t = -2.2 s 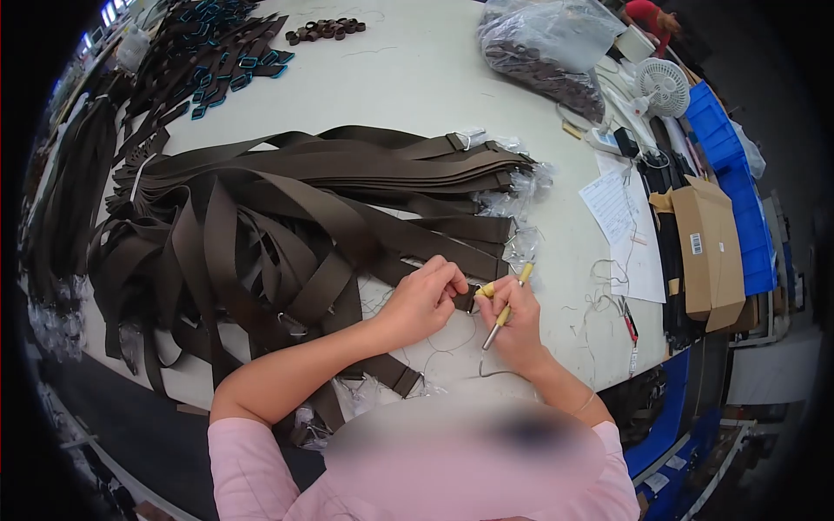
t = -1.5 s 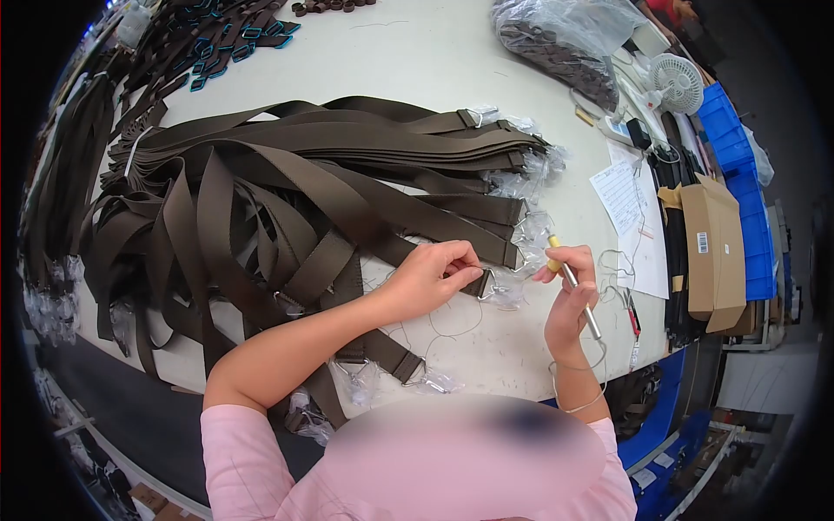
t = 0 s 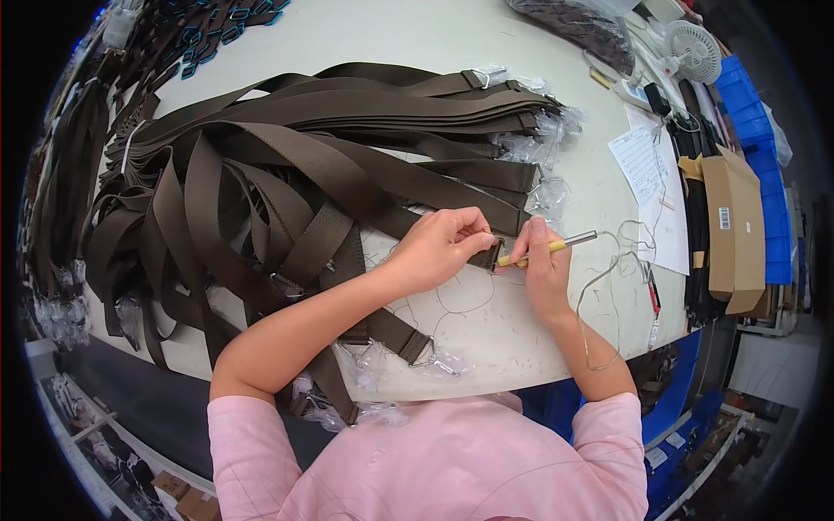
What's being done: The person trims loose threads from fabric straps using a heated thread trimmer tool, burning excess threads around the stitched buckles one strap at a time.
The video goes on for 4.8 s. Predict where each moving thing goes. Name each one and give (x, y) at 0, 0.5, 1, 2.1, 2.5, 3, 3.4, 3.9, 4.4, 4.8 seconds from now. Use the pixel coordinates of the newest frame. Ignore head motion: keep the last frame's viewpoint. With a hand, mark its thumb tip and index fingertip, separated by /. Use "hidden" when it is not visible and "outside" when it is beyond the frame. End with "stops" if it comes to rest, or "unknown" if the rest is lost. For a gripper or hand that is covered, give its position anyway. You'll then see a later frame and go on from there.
yellow heated thread trimmer pen: (550, 247) (550, 246) (547, 247) (574, 249) (574, 253) (557, 262) (551, 259) stops
brown fabric strap with metal clasp: (347, 190) (352, 192) (353, 193) (361, 201) (365, 202) (361, 197) (359, 193) stops
left hand: (490, 238)/(481, 243) (486, 240)/(478, 246) (490, 236)/(480, 244) (490, 259)/(479, 253) (485, 260)/(479, 254) stops
right hand: (539, 218)/(515, 254) (534, 220)/(513, 257) (529, 221)/(511, 256) (581, 219)/(546, 256) (579, 220)/(544, 258) (546, 232)/(518, 266) (536, 228)/(512, 263) (533, 228)/(510, 264) (531, 228)/(511, 264) (542, 224)/(516, 259)

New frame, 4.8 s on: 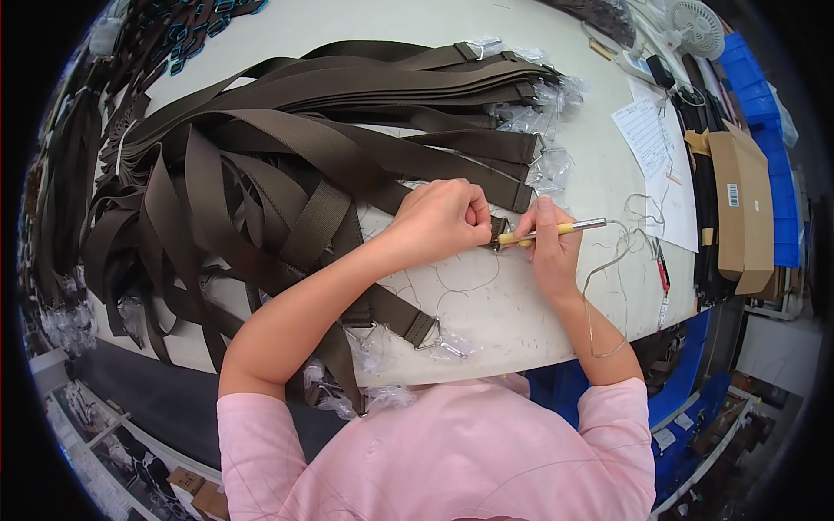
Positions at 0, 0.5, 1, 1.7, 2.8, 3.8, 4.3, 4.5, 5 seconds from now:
yellow heated thread trimmer pen: (556, 231) (552, 232) (582, 221) (569, 234) (586, 240) (570, 236) stops
brown fabric strap with metal clasp: (347, 171) (345, 169) (347, 184) (356, 195) (353, 190) (348, 190) (349, 191) (347, 192) (354, 193)
left hand: (481, 231)/(472, 226) (482, 231)/(474, 227) (484, 240)/(477, 232) (485, 237)/(484, 227) (481, 239)/(520, 223) (481, 242)/(498, 229) (493, 244)/(494, 236) (491, 240)/(494, 235) (481, 241)/(491, 234)
right hand: (544, 196)/(519, 233) (535, 199)/(514, 237) (583, 187)/(555, 223) (557, 203)/(534, 237) (592, 206)/(558, 240) (570, 201)/(541, 238) stops

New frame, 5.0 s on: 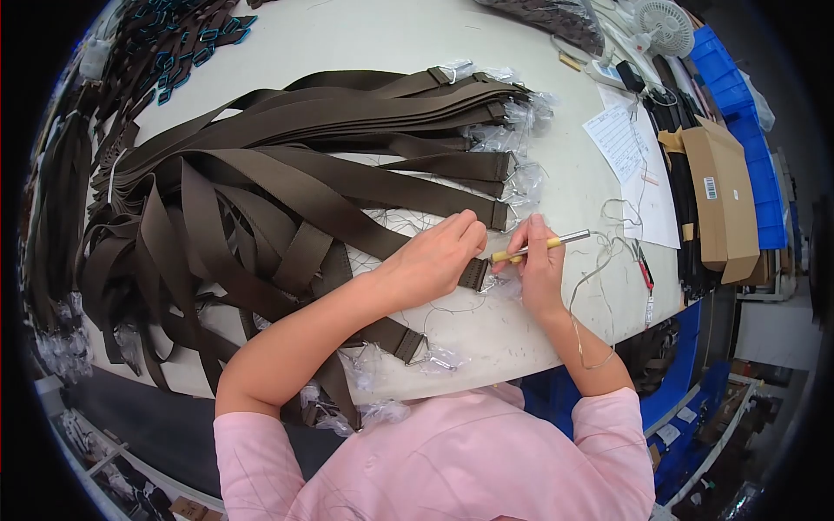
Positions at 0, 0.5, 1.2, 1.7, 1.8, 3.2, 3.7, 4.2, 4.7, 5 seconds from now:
yellow heated thread trimmer pen: (543, 245) (542, 245) (542, 243) (537, 243) (537, 244) (566, 258) (524, 279) (527, 265) (562, 232) (533, 239)
brown fabric strap with metal clasp: (339, 219) (338, 220) (336, 219) (335, 219) (335, 219) (324, 239) (337, 209) (334, 232) stops
left hand: (461, 258)/(470, 250) (459, 259)/(470, 249) (468, 253)/(470, 247) (469, 250)/(469, 242) (469, 250)/(469, 242) (438, 255)/(441, 240) (443, 261)/(449, 241) (460, 267)/(459, 254) (448, 260)/(457, 251) (456, 258)/(458, 249)
right hand: (538, 216)/(513, 250) (534, 216)/(512, 248) (535, 215)/(513, 248) (525, 216)/(507, 247) (525, 217)/(506, 247) (541, 236)/(536, 219) (490, 287)/(505, 280) (502, 265)/(507, 259) (576, 201)/(526, 235) (523, 210)/(504, 249)

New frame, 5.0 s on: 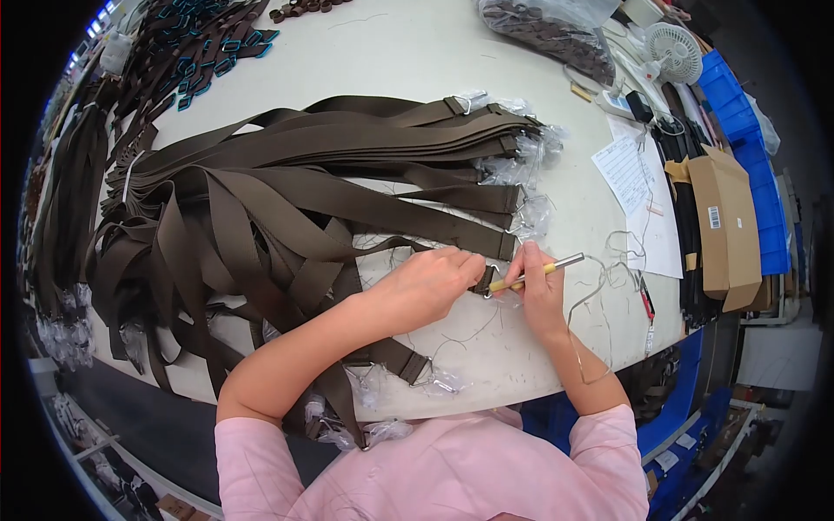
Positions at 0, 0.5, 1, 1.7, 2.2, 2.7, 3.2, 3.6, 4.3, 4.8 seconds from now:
yellow heated thread trimmer pen: (538, 271) (533, 272) (532, 273) (559, 271) (551, 269) (545, 270) (570, 277) (517, 313) (534, 284) (537, 282)
brown fabric strap with metal clasp: (348, 253) (351, 251) (351, 250) (353, 251) (363, 237) (366, 236) (364, 237) (353, 222) (350, 233) (355, 232)
left hand: (463, 287)/(465, 279) (465, 285)/(466, 277) (465, 284)/(466, 277) (478, 300)/(480, 269) (479, 271)/(480, 268) (481, 270)/(478, 265) (462, 289)/(485, 259) (431, 274)/(434, 235) (459, 291)/(468, 271) (460, 291)/(469, 272)
right hand: (530, 243)/(510, 279) (522, 245)/(504, 278) (520, 244)/(504, 280) (561, 239)/(539, 277) (548, 241)/(523, 271) (538, 242)/(516, 271) (571, 248)/(547, 277) (490, 312)/(495, 300) (532, 254)/(506, 292) (533, 252)/(509, 288)

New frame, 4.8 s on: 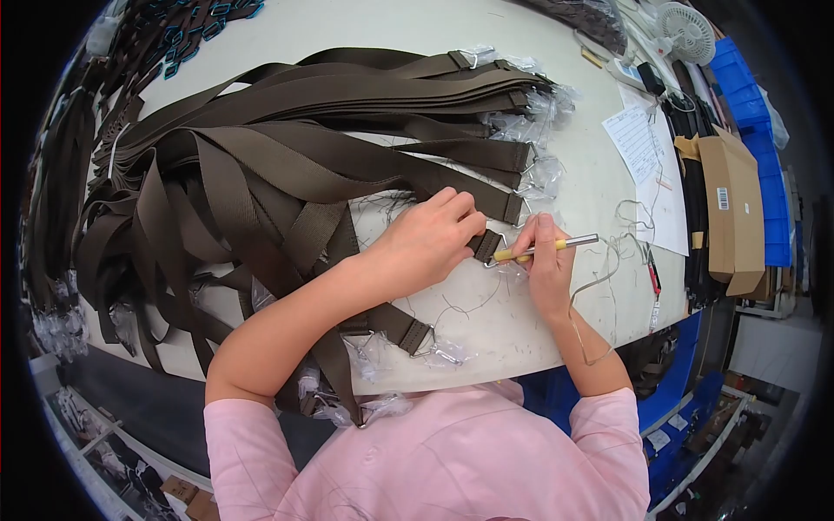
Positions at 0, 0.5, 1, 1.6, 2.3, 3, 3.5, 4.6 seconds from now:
yellow heated thread trimmer pen: (549, 246) (548, 246) (548, 247) (579, 245) (560, 236) (556, 236) (561, 238) (553, 238)
brown fabric strap with metal clasp: (351, 189) (351, 188) (349, 195) (346, 204) (348, 199) (349, 197) (347, 196) (208, 210)
brown fabric strap with metal clasp: (422, 173) (422, 173) (422, 173) (422, 173) (422, 173) (422, 173) (422, 173) (381, 169)
right hand: (546, 214)/(518, 251) (544, 213)/(516, 249) (544, 214)/(516, 248) (591, 211)/(561, 247) (562, 203)/(533, 238) (550, 207)/(526, 234) (559, 209)/(534, 236) (520, 245)/(537, 241)

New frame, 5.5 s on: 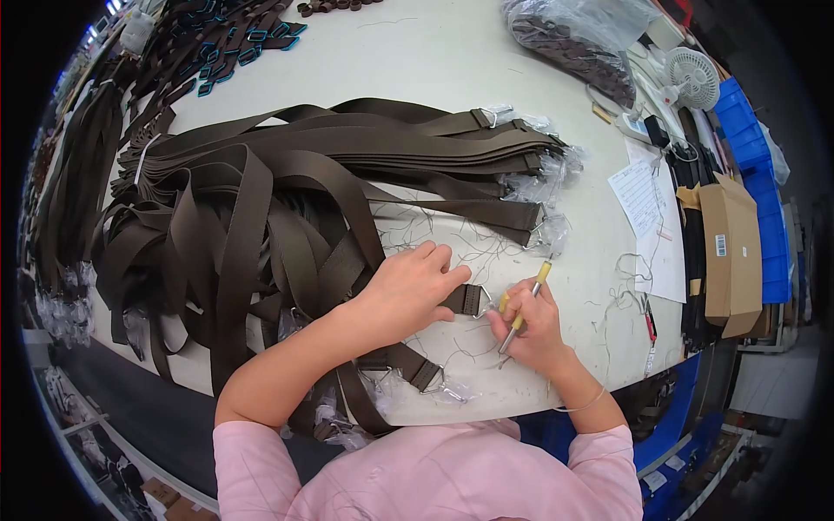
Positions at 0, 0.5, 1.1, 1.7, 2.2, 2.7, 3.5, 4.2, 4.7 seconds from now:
yellow heated thread trimmer pen: (525, 307) (523, 307) (535, 302) (532, 305) (558, 259) (533, 293) (543, 301) (533, 303) (556, 288)
brown fabric strap with metal clasp: (364, 232) (363, 246) (380, 237) (381, 232) (379, 224) (379, 223) (380, 239) (388, 237) (389, 238)
left hand: (447, 317)/(458, 281) (442, 308)/(452, 297) (468, 305)/(470, 270) (469, 305)/(484, 270) (483, 255)/(479, 267) (474, 237)/(465, 249) (484, 298)/(483, 290) (483, 295)/(482, 289) (482, 286)/(481, 279)
right hand: (487, 318)/(510, 312) (485, 320)/(511, 312) (504, 310)/(521, 306) (506, 315)/(517, 313) (512, 263)/(536, 261) (509, 290)/(522, 296) (506, 298)/(523, 302) (506, 306)/(514, 298) (564, 257)/(531, 293)

